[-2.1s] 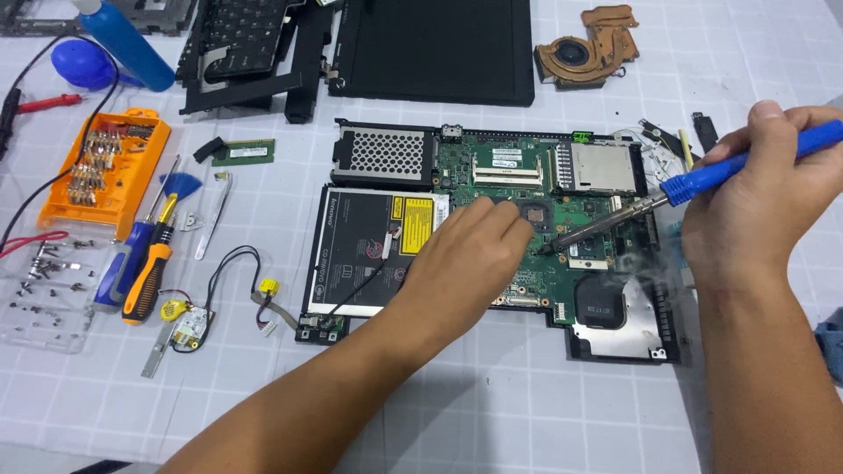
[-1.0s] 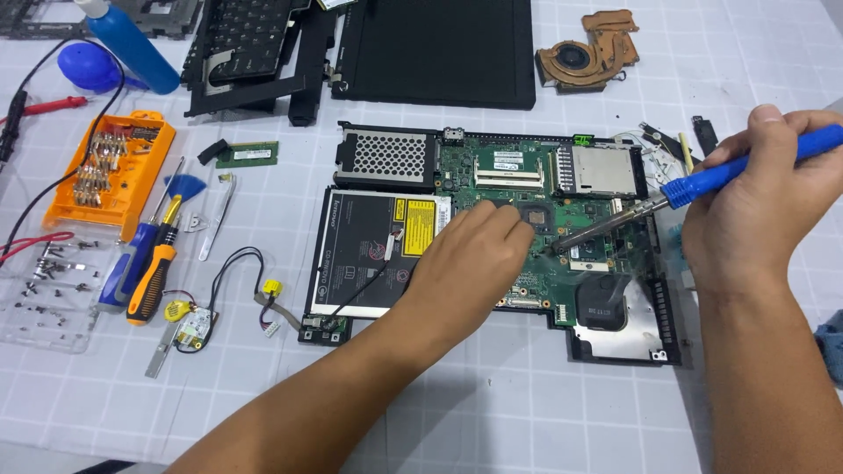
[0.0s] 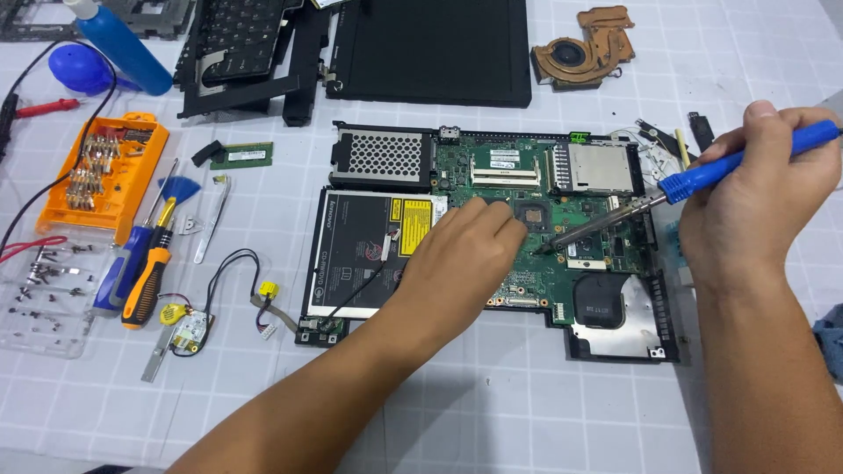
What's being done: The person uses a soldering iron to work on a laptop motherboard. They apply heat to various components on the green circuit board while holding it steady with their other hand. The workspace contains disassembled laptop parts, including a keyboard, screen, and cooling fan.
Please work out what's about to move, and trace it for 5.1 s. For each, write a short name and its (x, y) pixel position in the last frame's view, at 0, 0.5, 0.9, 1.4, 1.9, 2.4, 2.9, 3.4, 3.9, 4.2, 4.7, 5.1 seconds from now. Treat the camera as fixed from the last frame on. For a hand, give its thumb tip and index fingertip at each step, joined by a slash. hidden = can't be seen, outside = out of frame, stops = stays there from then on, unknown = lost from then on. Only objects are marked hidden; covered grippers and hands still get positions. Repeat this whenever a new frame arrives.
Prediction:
left hand: (475, 247)/(506, 248) (473, 250)/(511, 248) (482, 248)/(512, 250) (480, 250)/(508, 253) (476, 249)/(506, 255) (485, 249)/(511, 252) (481, 243)/(507, 251) (483, 243)/(524, 225) (481, 242)/(501, 250) (478, 252)/(514, 243) (503, 249)/(514, 237) (486, 251)/(506, 254)
right hand: (759, 112)/(775, 131) (748, 109)/(758, 135) (747, 109)/(759, 135) (747, 109)/(759, 133) (745, 109)/(763, 134) (748, 108)/(763, 133) (748, 105)/(760, 134) (749, 106)/(762, 133) (754, 101)/(758, 126) (753, 101)/(756, 125) (756, 101)/(760, 126) (757, 98)/(763, 124)

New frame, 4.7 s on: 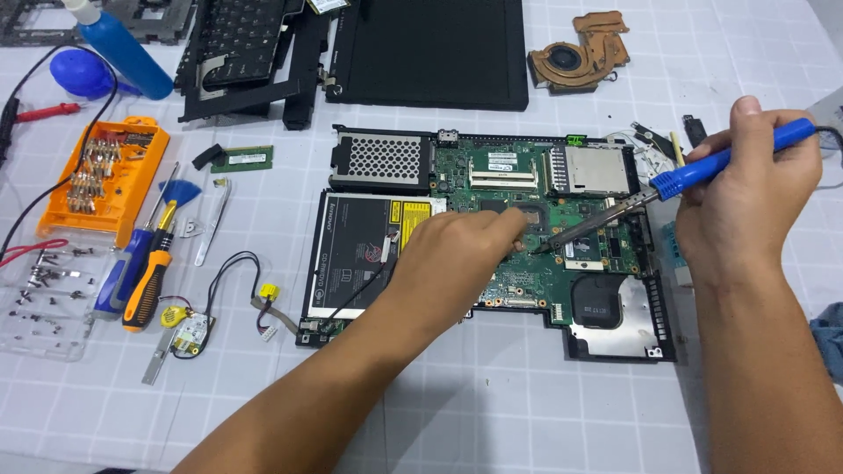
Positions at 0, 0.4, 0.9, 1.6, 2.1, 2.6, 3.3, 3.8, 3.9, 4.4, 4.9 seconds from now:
left hand: (501, 249)/(512, 237) (484, 251)/(504, 255) (487, 250)/(518, 234) (517, 241)/(515, 236) (519, 240)/(518, 237) (505, 244)/(515, 241) (496, 249)/(523, 243) (496, 248)/(525, 235) (495, 247)/(524, 235) (483, 252)/(520, 243) (499, 248)/(523, 242)
right hand: (748, 103)/(752, 127) (749, 100)/(755, 125) (749, 101)/(753, 128) (799, 100)/(784, 120) (784, 102)/(771, 122) (781, 100)/(764, 123) (775, 100)/(761, 126) stops

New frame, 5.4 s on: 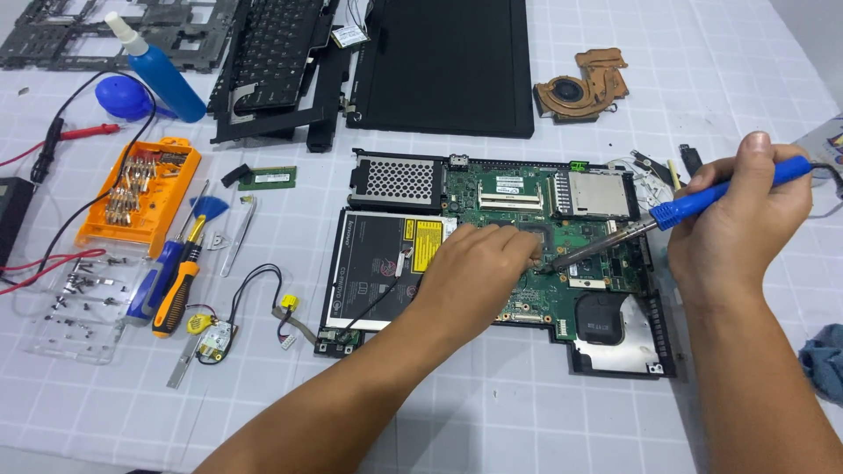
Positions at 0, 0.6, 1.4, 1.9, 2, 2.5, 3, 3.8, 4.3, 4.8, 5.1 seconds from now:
left hand: (509, 264)/(528, 261) (504, 264)/(527, 263) (503, 259)/(530, 261) (494, 262)/(528, 257) (499, 262)/(528, 258) (492, 263)/(533, 244) (506, 258)/(529, 257) (515, 251)/(523, 261) (498, 239)/(502, 240) (506, 250)/(506, 252) (503, 249)/(508, 251)
right hand: (759, 138)/(755, 159) (760, 137)/(751, 158) (760, 137)/(753, 160) (757, 139)/(751, 159) (758, 140)/(751, 159) (766, 138)/(763, 157) (749, 140)/(742, 162) (754, 126)/(718, 159) (751, 126)/(735, 172) (712, 132)/(705, 174) (708, 135)/(705, 178)

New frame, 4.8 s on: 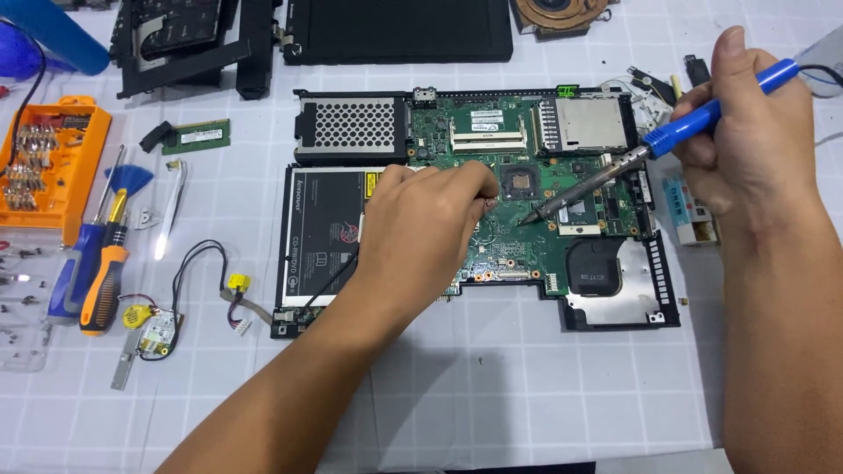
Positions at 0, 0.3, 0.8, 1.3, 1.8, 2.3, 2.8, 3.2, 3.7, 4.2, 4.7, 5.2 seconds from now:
right hand: (732, 27)/(719, 85) (726, 32)/(718, 90) (699, 58)/(716, 84) (698, 52)/(713, 81) (695, 54)/(716, 82) (700, 49)/(715, 79) (701, 50)/(717, 79) (702, 50)/(721, 77) (703, 45)/(723, 71) (708, 44)/(721, 72) (700, 57)/(734, 76) (700, 52)/(724, 78)

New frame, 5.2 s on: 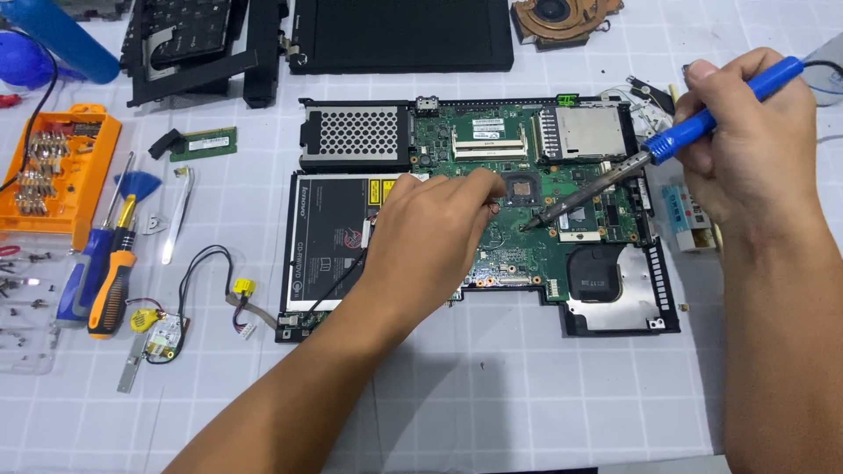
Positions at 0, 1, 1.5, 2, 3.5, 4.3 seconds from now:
blue-handled soldering iron: (665, 144) (648, 145) (630, 153) (629, 153) (629, 152) (757, 94)
left hand: (488, 206)/(494, 200) (430, 145)/(441, 129) (412, 138)/(424, 121) (415, 141)/(427, 126) (419, 142)/(431, 129) (437, 151)/(453, 132)
right hand: (697, 63)/(720, 88) (686, 68)/(698, 88) (660, 81)/(674, 102) (656, 86)/(671, 103) (657, 85)/(674, 107) outside/(833, 41)

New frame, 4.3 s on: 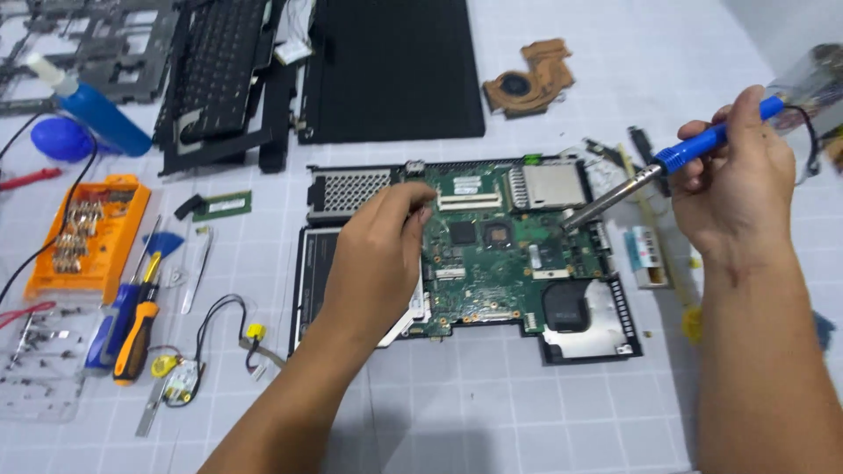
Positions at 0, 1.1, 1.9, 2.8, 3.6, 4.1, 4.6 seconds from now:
blue-handled soldering iron: (676, 158) (808, 242) (765, 240) (767, 239) outside outside outside
left hand: (422, 211)/(435, 196) (459, 248)/(469, 241) (459, 248)/(469, 241) (459, 246)/(468, 239) (458, 245)/(467, 233) stops
right hand: (755, 87)/(723, 119) outside (823, 199)/(823, 178) (791, 201)/(821, 209) outside outside outside

